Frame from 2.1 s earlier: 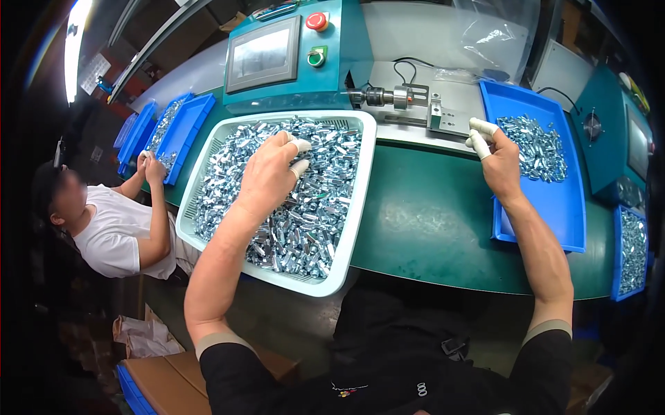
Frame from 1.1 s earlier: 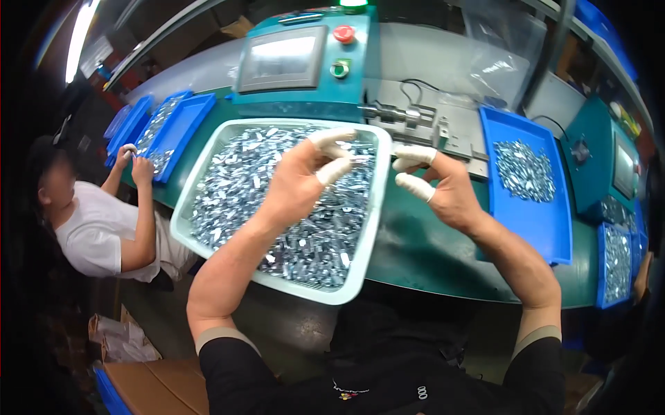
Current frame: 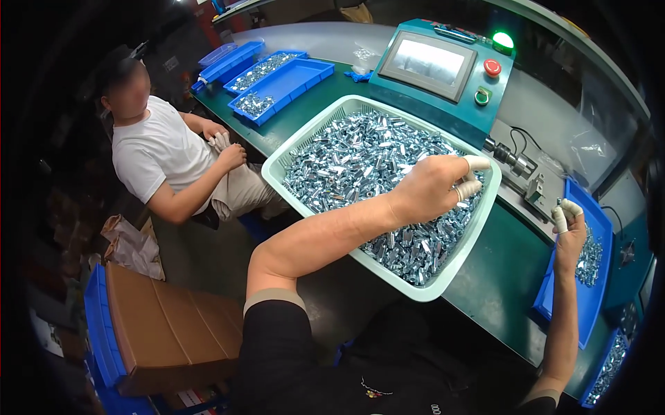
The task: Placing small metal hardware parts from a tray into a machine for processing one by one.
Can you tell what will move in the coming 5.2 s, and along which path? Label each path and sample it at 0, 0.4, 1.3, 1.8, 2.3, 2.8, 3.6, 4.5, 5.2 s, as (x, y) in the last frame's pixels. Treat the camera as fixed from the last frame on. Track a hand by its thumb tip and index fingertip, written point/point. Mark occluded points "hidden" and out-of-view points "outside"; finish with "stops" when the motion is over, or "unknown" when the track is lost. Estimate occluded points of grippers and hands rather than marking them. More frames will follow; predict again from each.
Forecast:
sliding metal fixture block: (534, 190) (534, 190) (534, 190) (534, 190) (534, 190) (536, 188) (525, 182) (519, 179) (526, 189)
small silver metal part: (559, 202) (564, 195) (534, 176) (533, 175) (534, 177) (537, 178) (528, 172) (524, 170) (533, 180)
left hand: (477, 188)/(487, 164) (467, 185)/(480, 163) (456, 186)/(467, 163) (457, 189)/(469, 168) (457, 190)/(472, 169) (456, 194)/(470, 174) (455, 197)/(469, 177) (453, 195)/(465, 175) (448, 191)/(460, 172)
right hand: (557, 210)/(560, 199) (565, 203)/(564, 197) (536, 176)/(538, 178) (532, 176)/(535, 179) (538, 180)/(540, 179) (529, 191)/(538, 175) (522, 199)/(534, 179) (517, 197)/(528, 175) (531, 194)/(542, 179)

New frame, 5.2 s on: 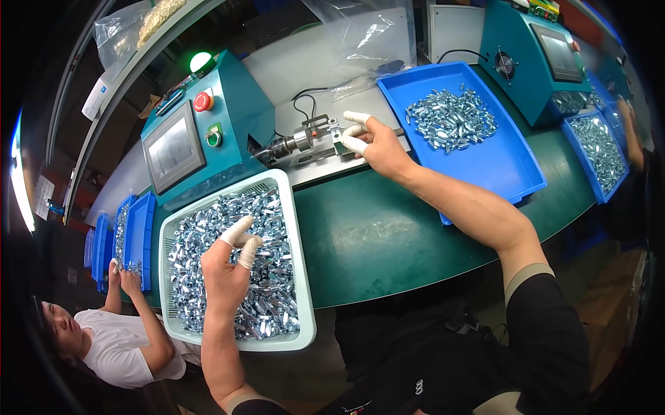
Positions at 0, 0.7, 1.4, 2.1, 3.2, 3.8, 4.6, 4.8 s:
small silver metal part: hidden hidden hidden (256, 205) (339, 118) (340, 116) (336, 119) (350, 114)
left hand: (255, 241)/(248, 218) (269, 242)/(264, 219) (266, 243)/(261, 231) (246, 235)/(240, 222) (251, 241)/(246, 227) (254, 241)/(249, 227) (255, 242)/(249, 227) (264, 239)/(257, 225)
right hand: (344, 142)/(345, 116) (337, 117)/(339, 95) (348, 172)/(336, 154) (277, 213)/(274, 210) (341, 115)/(345, 113) (345, 113)/(347, 112) (345, 119)/(347, 123) (350, 121)/(350, 117)

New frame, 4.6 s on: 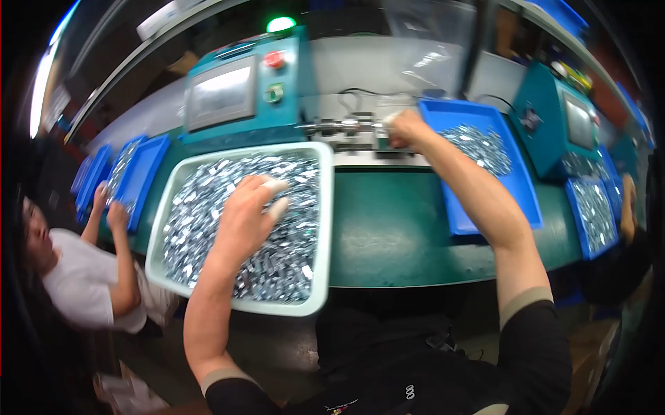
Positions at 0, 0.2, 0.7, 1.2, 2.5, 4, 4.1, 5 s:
small silver metal part: (382, 122) (397, 122) (386, 125) (369, 123) (370, 126) hidden hidden hidden
right hand: (390, 126)/(390, 130) (396, 128)/(395, 125) (394, 145)/(400, 126) (375, 153)/(378, 131) (375, 157)/(379, 129) (435, 140)/(438, 127) (367, 160)/(364, 149) (398, 120)/(397, 115)

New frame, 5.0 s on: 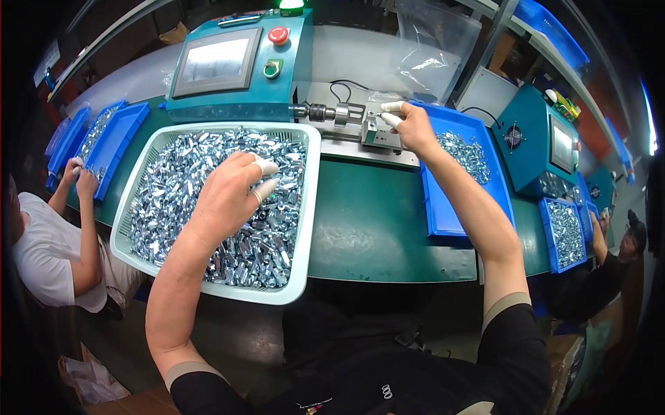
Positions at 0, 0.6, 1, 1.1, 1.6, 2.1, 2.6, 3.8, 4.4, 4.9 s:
left hand: (271, 185)/(271, 172) (271, 187)/(272, 174) (269, 190)/(269, 176) (275, 187)/(274, 173) (282, 190)/(281, 176) (270, 162)/(270, 150) (271, 171)/(270, 164) (272, 173)/(270, 166) (254, 178)/(258, 165) (257, 190)/(262, 177)
right hand: (381, 115)/(380, 110) (369, 115)/(376, 115) (368, 123)/(371, 126) (380, 119)/(376, 122) (390, 120)/(397, 112) (398, 370)/(362, 355) (392, 353)/(364, 344) (416, 276)/(390, 260) (396, 137)/(397, 117) (379, 156)/(385, 122)

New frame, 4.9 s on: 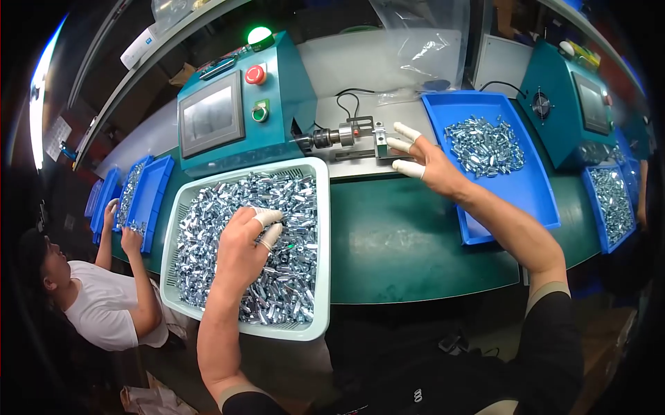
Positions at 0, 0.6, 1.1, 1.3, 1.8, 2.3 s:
sliding metal fixture block: (380, 143) (366, 139) stops
small silver metal part: (379, 130) (365, 126) stops
left hand: (276, 230)/(277, 217) (279, 225)/(280, 212) (281, 225)/(283, 213) (281, 224)/(283, 212) (280, 224)/(280, 212) (288, 217)/(284, 210)
right hand: (395, 167)/(395, 126) (373, 163)/(374, 122) (366, 160)/(368, 123) (363, 156)/(366, 122) (365, 156)/(366, 123) (382, 143)/(380, 121)

